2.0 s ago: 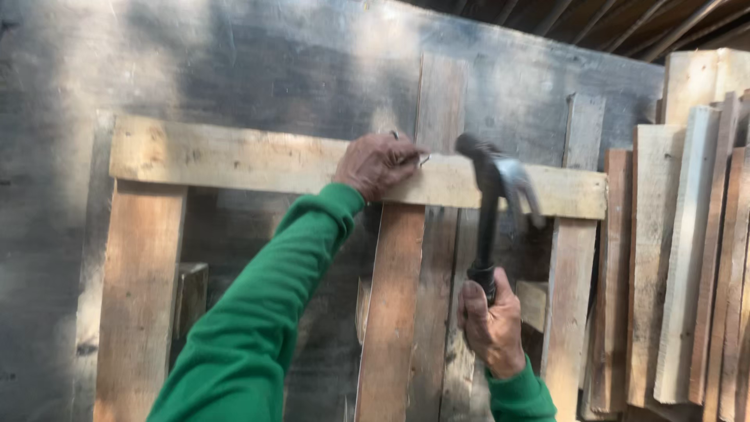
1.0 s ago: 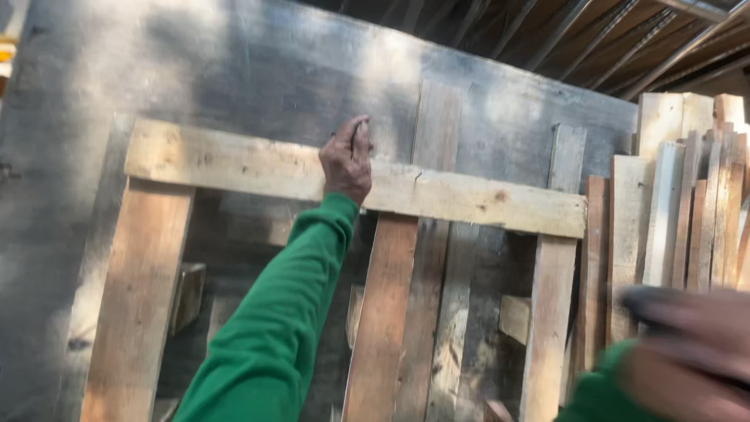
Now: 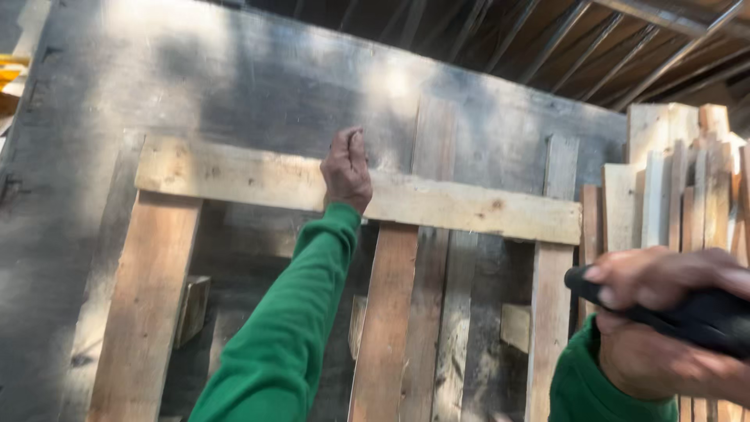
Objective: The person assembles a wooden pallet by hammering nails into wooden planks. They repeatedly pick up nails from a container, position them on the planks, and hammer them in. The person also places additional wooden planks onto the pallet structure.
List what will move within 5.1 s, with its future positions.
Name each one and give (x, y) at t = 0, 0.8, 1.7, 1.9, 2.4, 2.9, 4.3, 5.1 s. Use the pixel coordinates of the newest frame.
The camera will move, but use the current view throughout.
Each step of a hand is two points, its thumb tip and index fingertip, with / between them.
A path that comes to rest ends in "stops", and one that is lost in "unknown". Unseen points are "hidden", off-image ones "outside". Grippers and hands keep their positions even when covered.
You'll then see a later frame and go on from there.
claw hammer with black grip: (674, 309) (463, 360) outside outside outside outside outside outside
handful of dark nails: (350, 143) hidden outside outside outside outside hidden hidden
left hand: (356, 124)/(360, 117) (372, 126)/(367, 147) outside outside outside outside outside outside
right hand: (706, 348)/(656, 275) (465, 407)/(458, 420) outside outside outside outside outside outside

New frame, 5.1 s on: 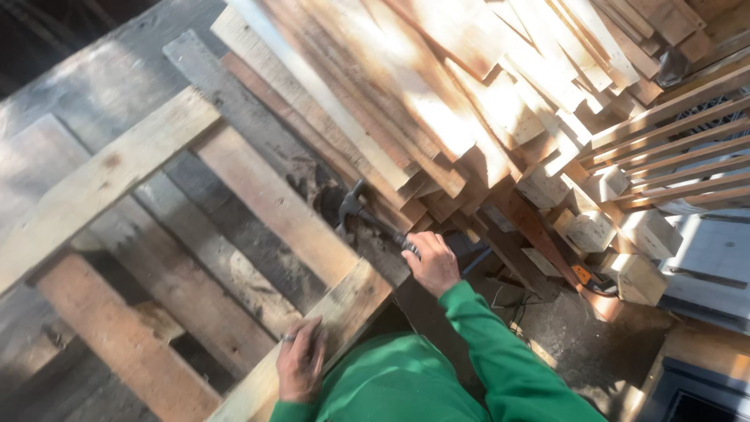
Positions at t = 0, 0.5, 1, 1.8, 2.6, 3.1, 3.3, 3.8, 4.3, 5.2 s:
claw hammer with black grip: (377, 223) (400, 223) stops
reddish-brown plank with a pale end: hidden hidden hidden hidden hidden (134, 332) (158, 376) (76, 359) (60, 310) (86, 277)
pale blue-stained plank with a knot: hidden hidden (417, 3) outside (452, 36) (150, 335) (216, 354) (146, 362) (162, 357) (162, 357)
wide reddish-brown board: (451, 26) outside outside (382, 18) stops
left hand: (321, 338)/(316, 321) (411, 212)/(404, 191) (544, 124)/(540, 69) (438, 75)/(418, 68) (413, 47)/(371, 52) (176, 313)/(165, 303) (180, 404)/(203, 392) outside outside (77, 340)/(13, 304)
right hand: (404, 254)/(410, 240) (474, 62)/(491, 38) (453, 78)/(452, 76) (476, 85)/(481, 42) (518, 137)/(520, 90) (339, 253)/(296, 235) (283, 266)/(245, 243) (212, 254)/(196, 247) (219, 187)/(208, 166) (272, 122)/(273, 119)

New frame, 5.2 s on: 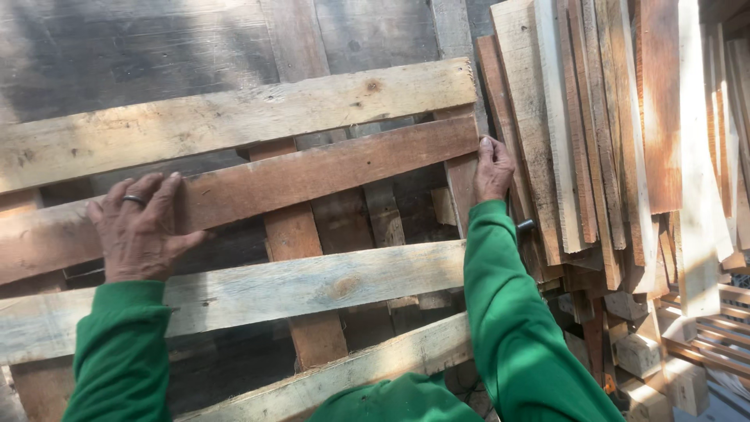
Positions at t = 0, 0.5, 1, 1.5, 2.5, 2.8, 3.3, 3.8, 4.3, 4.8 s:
reddish-brown plank with a pale end: (252, 190) (263, 190) (252, 187) (252, 187) (252, 187) (252, 187) (268, 180) (277, 166) (281, 166) (250, 192)
pale blue-stained plank with a knot: (252, 293) (252, 293) (255, 283) (266, 252) (263, 249) (268, 242) (302, 214) (314, 219) (315, 224) (276, 258)
left hand: (213, 245)/(181, 179) (218, 247)/(190, 183) (252, 325)/(224, 251) (246, 313)/(223, 251) (252, 304)/(229, 241) (248, 300)/(229, 233) (238, 226)/(196, 173) (241, 232)/(205, 163) (235, 232)/(210, 166) (229, 246)/(205, 176)
right hand: (483, 140)/(482, 135) (479, 158)/(482, 151) (498, 204)/(500, 195) (484, 201)/(491, 191) (488, 201)/(489, 194) (489, 205)/(489, 198) (478, 194)/(474, 184) (480, 203)/(478, 186) (486, 208)/(484, 192) (489, 208)/(490, 202)

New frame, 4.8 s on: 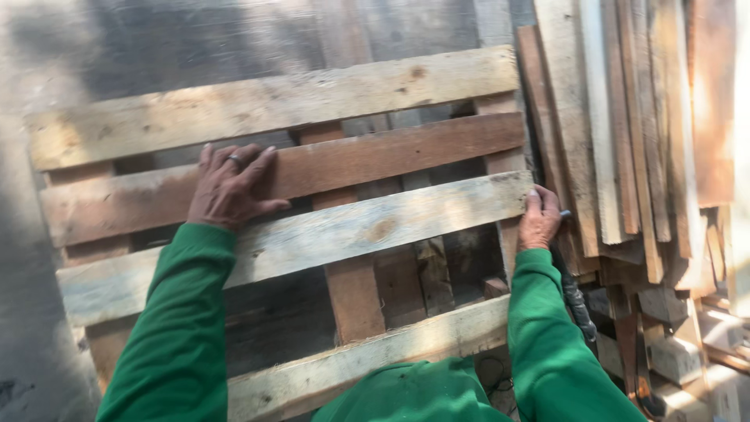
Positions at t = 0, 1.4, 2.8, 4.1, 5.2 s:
reddish-brown plank with a pale end: (299, 171) (300, 152) stops
pale blue-stained plank with a knot: (316, 238) (296, 209) (296, 209) (296, 209) (295, 177)
pale yellowish plank: hidden outside (359, 347) (352, 319) (347, 304)
left hand: (288, 213)/(270, 147) (668, 322)/(678, 305) (396, 378)/(366, 375) (372, 360)/(356, 311) (271, 208)/(264, 141)
right hand: (532, 190)/(533, 185) (735, 254)/outside (514, 308)/(503, 284) (560, 272)/(560, 258) (531, 126)/(540, 118)

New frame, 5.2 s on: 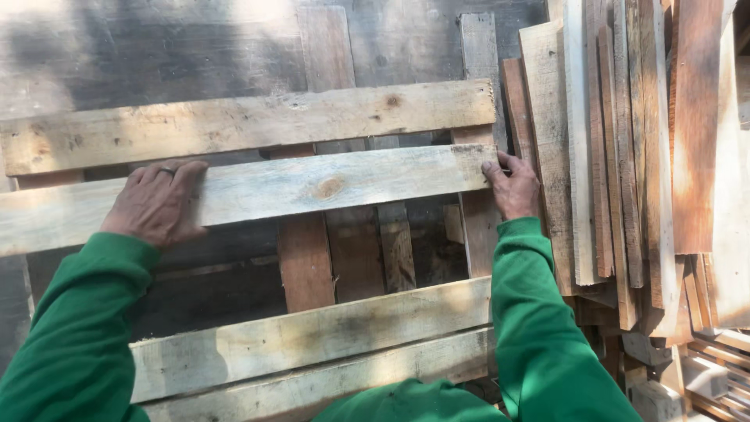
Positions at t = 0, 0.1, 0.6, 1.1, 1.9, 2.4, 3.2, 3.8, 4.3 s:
reddish-brown plank with a pale end: (266, 165) (266, 165) (266, 165) (266, 165) (266, 165) (266, 165) (288, 245) (287, 227) (287, 227)
pale blue-stained plank with a knot: (258, 191) (262, 185) (282, 274) (264, 172) (270, 176) (280, 182) stops
pale yellowish plank: (293, 338) (293, 338) (293, 338) (293, 338) (293, 338) (293, 338) (293, 338) (295, 315) (291, 307)
left hand: (206, 227)/(199, 160) (209, 229)/(200, 161) (223, 313)/(221, 238) (223, 215)/(208, 144) (222, 220)/(204, 152) (257, 287)/(233, 219) (264, 278)/(258, 225) (263, 368)/(258, 312) (263, 360)/(256, 310)
right hand: (485, 158)/(497, 149) (487, 157)/(496, 147) (498, 237)/(511, 225) (487, 147)/(494, 139) (492, 152)/(494, 148) (509, 200)/(514, 192) (500, 214)/(506, 210) (511, 280)/(517, 271) (514, 270)/(516, 264)

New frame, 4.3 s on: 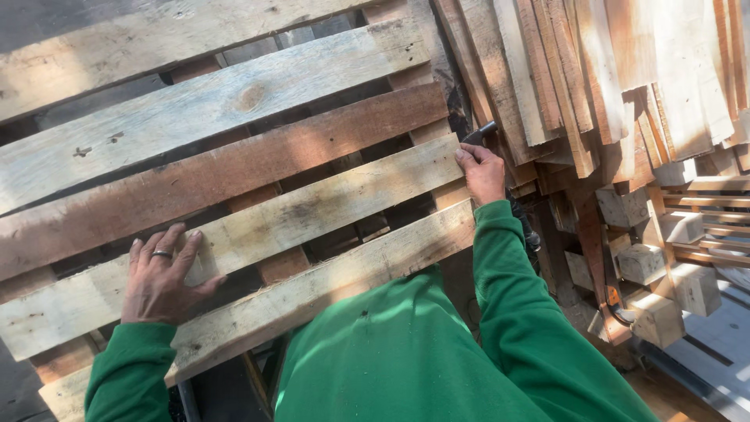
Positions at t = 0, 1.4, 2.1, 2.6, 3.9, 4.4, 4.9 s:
reddish-brown plank with a pale end: (229, 170) (229, 175) (232, 171) (244, 158) stops
pale blue-stained plank with a knot: (193, 108) (193, 108) (193, 108) (201, 111) (203, 110) (210, 94) (210, 94)
pale yellowish plank: (246, 236) (259, 234) (259, 234) (259, 234) (259, 234) (264, 223) (274, 217)
left hand: (223, 284)/(200, 236) (199, 226)/(171, 180) (175, 202)/(134, 157) (137, 178)/(107, 111) (138, 167)/(120, 112) (395, 213)/(376, 167) (430, 191)/(431, 141)
right hand: (459, 152)/(462, 147) (444, 105)/(447, 101) (437, 83)/(441, 73) (426, 54)/(428, 53) (430, 62)/(432, 55) (469, 146)/(466, 142) (467, 148)/(462, 144)

